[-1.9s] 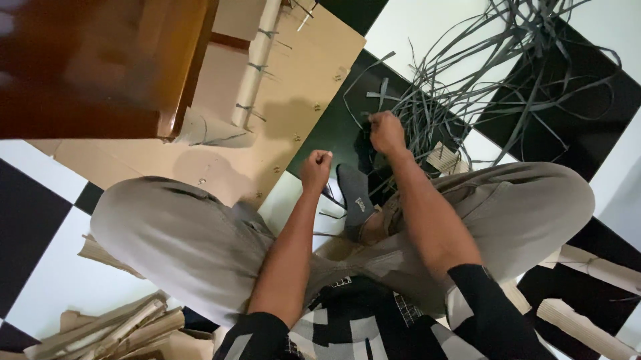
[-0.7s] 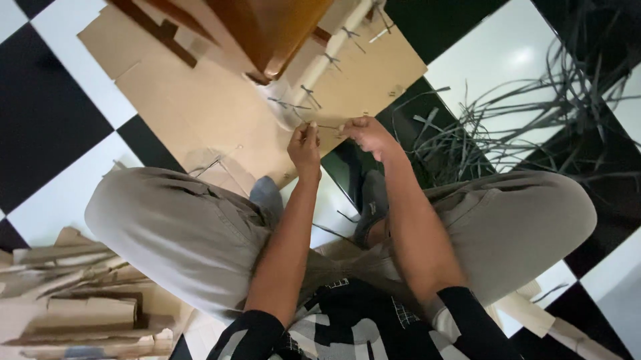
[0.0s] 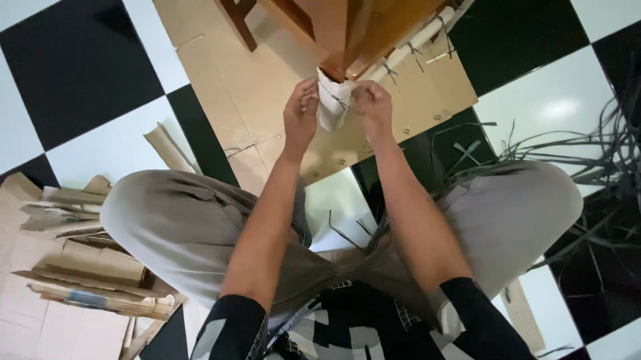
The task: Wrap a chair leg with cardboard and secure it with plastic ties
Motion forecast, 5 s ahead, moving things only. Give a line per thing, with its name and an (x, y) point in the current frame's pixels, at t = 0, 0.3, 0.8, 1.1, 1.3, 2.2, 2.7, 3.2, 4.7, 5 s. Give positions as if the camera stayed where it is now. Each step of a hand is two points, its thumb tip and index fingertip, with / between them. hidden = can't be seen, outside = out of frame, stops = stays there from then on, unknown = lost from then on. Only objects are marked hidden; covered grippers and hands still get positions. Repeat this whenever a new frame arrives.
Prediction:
short dark plastic tie: (335, 97) (320, 90) (315, 108) (316, 109) (317, 107) (319, 107) (332, 129) (330, 125) (330, 121) (329, 113)
left hand: (319, 93)/(319, 75) (331, 91)/(337, 76) (304, 113)/(305, 114) (310, 115)/(313, 119) (312, 112)/(314, 116) (314, 117)/(318, 121) (322, 124)/(323, 128) (337, 132)/(338, 135) (323, 120)/(328, 125) (331, 118)/(333, 123)
right hand: (354, 89)/(354, 92) (353, 93)/(353, 99) (354, 107)/(352, 109) (356, 107)/(354, 113) (354, 112)/(352, 118) (351, 117)/(351, 122) (339, 120)/(337, 123) (335, 122)/(337, 120) (337, 128)/(335, 124) (337, 126)/(335, 125)

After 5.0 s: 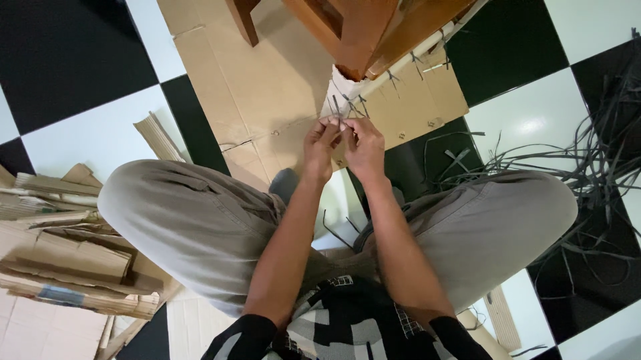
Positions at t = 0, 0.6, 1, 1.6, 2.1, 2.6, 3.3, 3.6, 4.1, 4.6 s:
short dark plastic tie: (337, 113) (334, 113) (340, 119) (339, 114) (338, 112) (340, 123) (340, 127) (343, 128) (340, 124) (335, 118)
left hand: (337, 118)/(338, 123) (337, 130)/(340, 118) (333, 125)/(331, 122) (324, 110)/(322, 111) (320, 104)/(318, 106) (338, 128)/(337, 130) (340, 131)/(342, 131) (337, 132)/(342, 131) (338, 139)/(340, 133) (328, 120)/(332, 125)
right hand: (344, 126)/(343, 125) (345, 129)/(339, 125) (354, 123)/(350, 118) (353, 116)/(352, 118) (353, 124)/(346, 123) (348, 134)/(347, 133) (342, 123)/(346, 122) (353, 123)/(351, 123) (345, 126)/(341, 120) (342, 124)/(340, 118)

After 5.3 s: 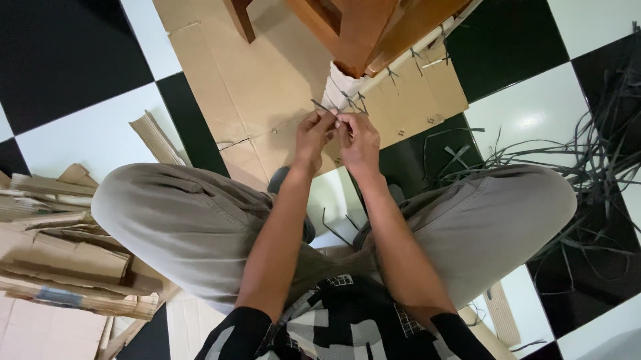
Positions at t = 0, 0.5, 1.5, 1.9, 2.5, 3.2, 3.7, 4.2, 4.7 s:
left hand: (334, 111)/(332, 121) (335, 111)/(336, 118) (332, 118)/(333, 118) (324, 109)/(325, 114) (318, 97)/(320, 102) (317, 103)/(318, 105) (348, 144)/(344, 147) (328, 130)/(334, 136) (345, 138)/(331, 121)
right hand: (340, 122)/(338, 120) (345, 119)/(342, 120) (340, 124)/(337, 123) (348, 124)/(346, 119) (348, 134)/(346, 134) (341, 148)/(343, 148) (341, 163)/(344, 166) (361, 147)/(356, 151) (356, 152)/(353, 155)

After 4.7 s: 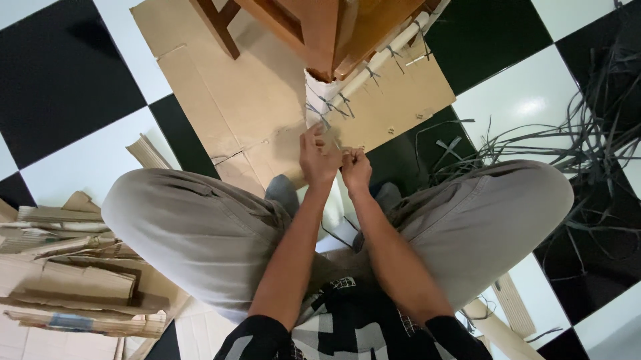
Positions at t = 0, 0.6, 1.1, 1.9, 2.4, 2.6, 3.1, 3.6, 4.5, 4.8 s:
long dark plastic tie: (450, 149) (450, 149) (450, 149) (410, 121) (365, 89) (358, 89) (359, 126) (358, 122) (354, 120) (343, 102)
left hand: (335, 142)/(320, 126) (339, 179)/(335, 185) (355, 173)/(359, 151) (347, 165)/(349, 160) (344, 130)/(344, 131) (340, 118)/(337, 117) (342, 137)/(344, 137) (344, 144)/(345, 144) (343, 136)/(344, 135) (360, 128)/(362, 137)
right hand: (349, 155)/(346, 158) (357, 148)/(355, 150) (370, 153)/(370, 153) (384, 153)/(390, 148) (347, 128)/(357, 111) (342, 126)/(340, 117) (407, 145)/(413, 142) (410, 135)/(413, 128) (385, 127)/(387, 121) (379, 109)/(378, 101)

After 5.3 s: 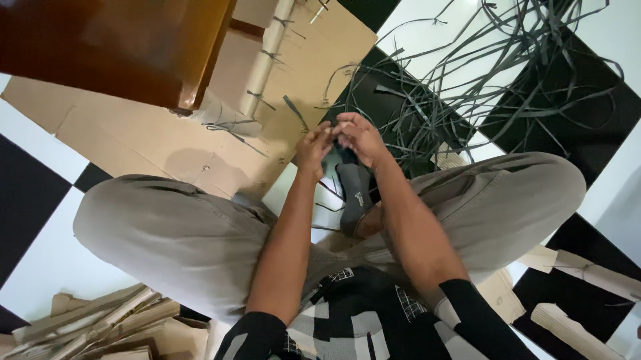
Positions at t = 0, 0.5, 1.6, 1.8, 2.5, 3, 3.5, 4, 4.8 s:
long dark plastic tie: (312, 132) (319, 135) (262, 106) (261, 110) (225, 119) (249, 124) (255, 136) (253, 129) (256, 130)
left hand: (329, 129)/(327, 126) (308, 128)/(300, 128) (206, 105)/(217, 95) (222, 114)/(225, 115) (228, 128)/(230, 128) (246, 127)/(248, 126) (255, 131)/(252, 136) (257, 139)/(260, 140) (251, 134)/(252, 133)
right hand: (342, 125)/(338, 116) (373, 98)/(373, 96) (256, 90)/(263, 91) (269, 87)/(274, 88) (254, 105)/(257, 108) (251, 128)/(254, 134) (252, 148)/(254, 151) (242, 126)/(249, 122) (257, 135)/(260, 135)

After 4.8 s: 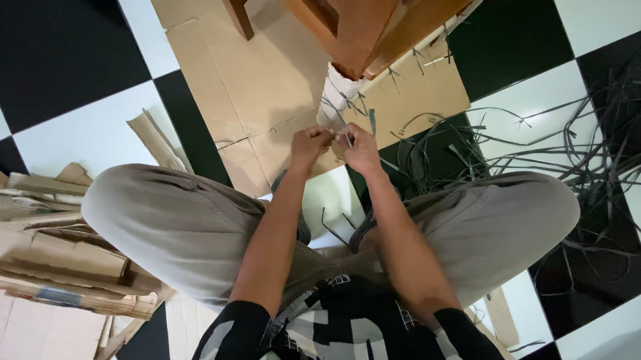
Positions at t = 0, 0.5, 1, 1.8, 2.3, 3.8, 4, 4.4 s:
long dark plastic tie: (338, 133) (335, 130) (335, 126) (333, 120) (335, 121) (336, 115) stops
left hand: (331, 134)/(330, 133) (330, 132)/(329, 132) (329, 130)/(327, 135) (323, 118)/(325, 120) (328, 126)/(330, 124) (320, 115)/(319, 115) (321, 112)/(322, 112) (317, 111)/(316, 112)
right hand: (339, 137)/(340, 139) (339, 134)/(339, 136) (335, 127)/(338, 130) (336, 126)/(336, 128) (339, 124)/(335, 124) (351, 119)/(349, 121) stops

